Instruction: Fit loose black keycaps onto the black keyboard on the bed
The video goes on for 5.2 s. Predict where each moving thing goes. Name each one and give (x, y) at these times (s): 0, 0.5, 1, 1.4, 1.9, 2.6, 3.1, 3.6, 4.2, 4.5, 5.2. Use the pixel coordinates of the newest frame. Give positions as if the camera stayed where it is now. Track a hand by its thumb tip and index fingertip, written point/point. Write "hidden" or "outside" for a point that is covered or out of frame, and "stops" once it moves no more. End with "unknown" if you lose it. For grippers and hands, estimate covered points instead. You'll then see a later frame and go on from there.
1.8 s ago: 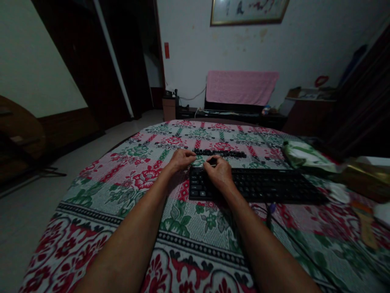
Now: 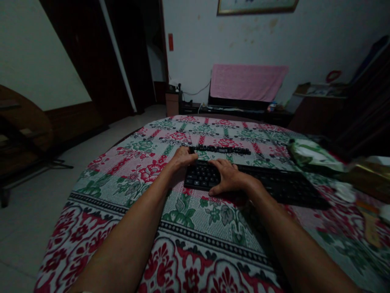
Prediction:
wire keycap puller: (190, 150) (187, 150) (187, 149) (188, 148) (191, 149) (199, 151) (190, 149) (190, 149) (192, 147) (191, 146) (199, 147)
black keycap: hidden hidden hidden hidden hidden hidden hidden hidden hidden (198, 163) (207, 163)
left hand: (196, 157)/(196, 158) (195, 157)/(194, 159) (193, 155)/(191, 159) (193, 156)/(191, 159) (195, 157)/(194, 161) (199, 158)/(197, 158) (192, 159)/(191, 161) (192, 157)/(192, 161) (197, 157)/(197, 161) (198, 156)/(198, 160) (207, 156)/(207, 161)
right hand: (212, 195)/(208, 162) (208, 194)/(208, 164) (209, 194)/(208, 165) (208, 194)/(208, 166) (207, 194)/(207, 165) (208, 194)/(208, 165) (208, 194)/(208, 165) (208, 194)/(208, 165) (207, 195)/(208, 165) (203, 182)/(205, 164) (208, 167)/(207, 166)

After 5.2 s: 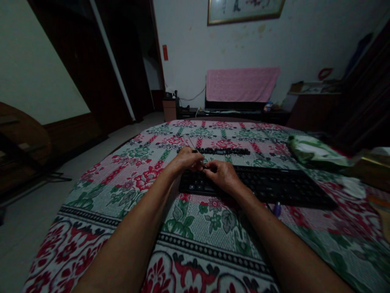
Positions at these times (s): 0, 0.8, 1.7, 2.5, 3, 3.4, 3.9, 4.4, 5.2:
wire keycap puller: (194, 150) (198, 154) hidden hidden hidden hidden (182, 150) (182, 150) (186, 149)
black keycap: (204, 165) (208, 161) (176, 152) (175, 152) (175, 152) (176, 152) hidden hidden hidden
left hand: (203, 158)/(204, 163) (206, 160)/(205, 161) (174, 153)/(171, 154) unknown
right hand: (205, 170)/(204, 169) (210, 161)/(208, 159) (213, 168)/(208, 165) (212, 169)/(208, 166) (212, 169)/(208, 166) (212, 169)/(208, 166) (212, 170)/(207, 166) (206, 201)/(202, 168) (194, 196)/(196, 166)

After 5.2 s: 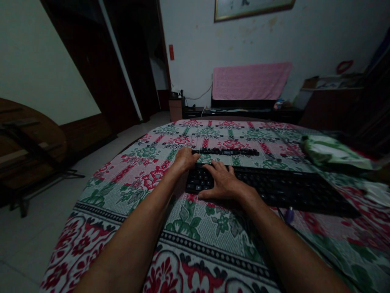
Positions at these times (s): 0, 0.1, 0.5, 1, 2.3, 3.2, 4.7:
wire keycap puller: (193, 150) (193, 150) (192, 151) hidden (189, 152) (196, 151) (206, 151)
black keycap: hidden hidden hidden hidden hidden (205, 166) (216, 159)
right hand: (200, 198)/(203, 167) (200, 198)/(203, 167) (201, 198)/(203, 167) (201, 198)/(202, 168) (200, 198)/(203, 167) (206, 169)/(205, 163) (220, 156)/(222, 155)

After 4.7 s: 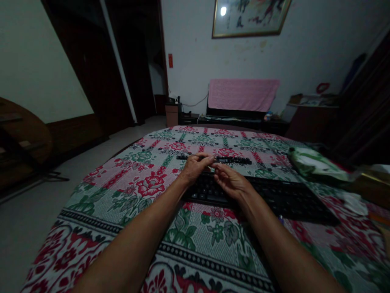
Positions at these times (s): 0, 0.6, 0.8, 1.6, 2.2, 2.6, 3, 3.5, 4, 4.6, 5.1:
black keyboard: (255, 196) (255, 196) (255, 196) (255, 196) (255, 196) (255, 196) (255, 196) (255, 196) (253, 195) (248, 194) (249, 202)
wire keycap puller: (203, 159) (191, 154) (194, 155) (168, 151) hidden hidden hidden (176, 148) (189, 166) (187, 169) (186, 171)
black keycap: (213, 167) (202, 158) (204, 157) (176, 158) stops
left hand: (214, 158)/(214, 159) (199, 155)/(201, 155) (201, 159)/(203, 158) (174, 158)/(173, 160) (172, 157)/(174, 156) (176, 154)/(175, 154) (174, 156)/(173, 155) (178, 155)/(178, 157) (192, 168)/(194, 164) (188, 171)/(191, 169) (186, 175)/(189, 173)
right hand: (216, 164)/(218, 163) (204, 161)/(206, 161) (204, 160)/(205, 159) (189, 170)/(188, 166) (188, 172)/(185, 169) (190, 173)/(187, 172) (187, 176)/(186, 176) (186, 176)/(185, 175) (218, 212)/(213, 173) (217, 216)/(207, 175) (214, 224)/(204, 181)

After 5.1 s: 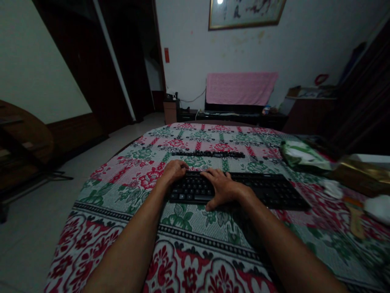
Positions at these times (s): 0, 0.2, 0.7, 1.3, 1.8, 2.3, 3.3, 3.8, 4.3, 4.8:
wire keycap puller: (184, 166) (180, 165) (168, 155) (174, 158) (172, 160) (173, 160) (177, 160) (173, 161) stops
left hand: (184, 169)/(187, 168) (183, 169)/(186, 163) (172, 159)/(174, 155) (178, 162)/(181, 160) (177, 166)/(181, 164) (176, 167)/(182, 165) (187, 160)/(183, 163) (181, 169)/(181, 167) (178, 170)/(180, 167) (179, 166)/(179, 164)
right hand: (208, 210)/(200, 174) (207, 212)/(200, 175) (207, 213)/(202, 175) (205, 207)/(202, 173) (203, 204)/(201, 172) stops

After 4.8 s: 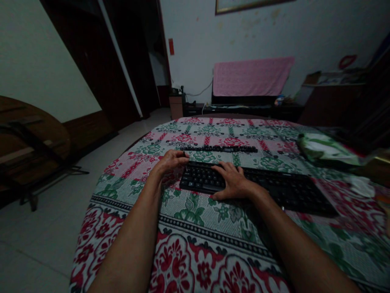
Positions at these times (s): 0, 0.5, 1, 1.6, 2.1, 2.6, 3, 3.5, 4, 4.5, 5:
wire keycap puller: (182, 155) (184, 156) (187, 150) (203, 145) (212, 145) (208, 160) (214, 164) (189, 153) (180, 150) stops
black keycap: hidden hidden hidden (208, 161) (216, 163) (218, 162) (218, 163) (195, 155) (184, 153) stops
left hand: (190, 161)/(189, 159) (190, 162)/(191, 161) (195, 154)/(190, 157) (210, 152)/(205, 158) (218, 155)/(218, 154) (215, 166)/(218, 159) (218, 169)/(219, 163) (196, 157)/(195, 155) (183, 155)/(182, 154) (182, 154)/(183, 151) (182, 154)/(183, 148)
right hand: (214, 200)/(213, 168) (215, 200)/(212, 167) (217, 201)/(213, 168) (209, 166)/(207, 166) (213, 170)/(214, 167) (219, 163)/(218, 163) (220, 163)/(219, 164) (229, 160)/(226, 157) (226, 170)/(225, 167) stops

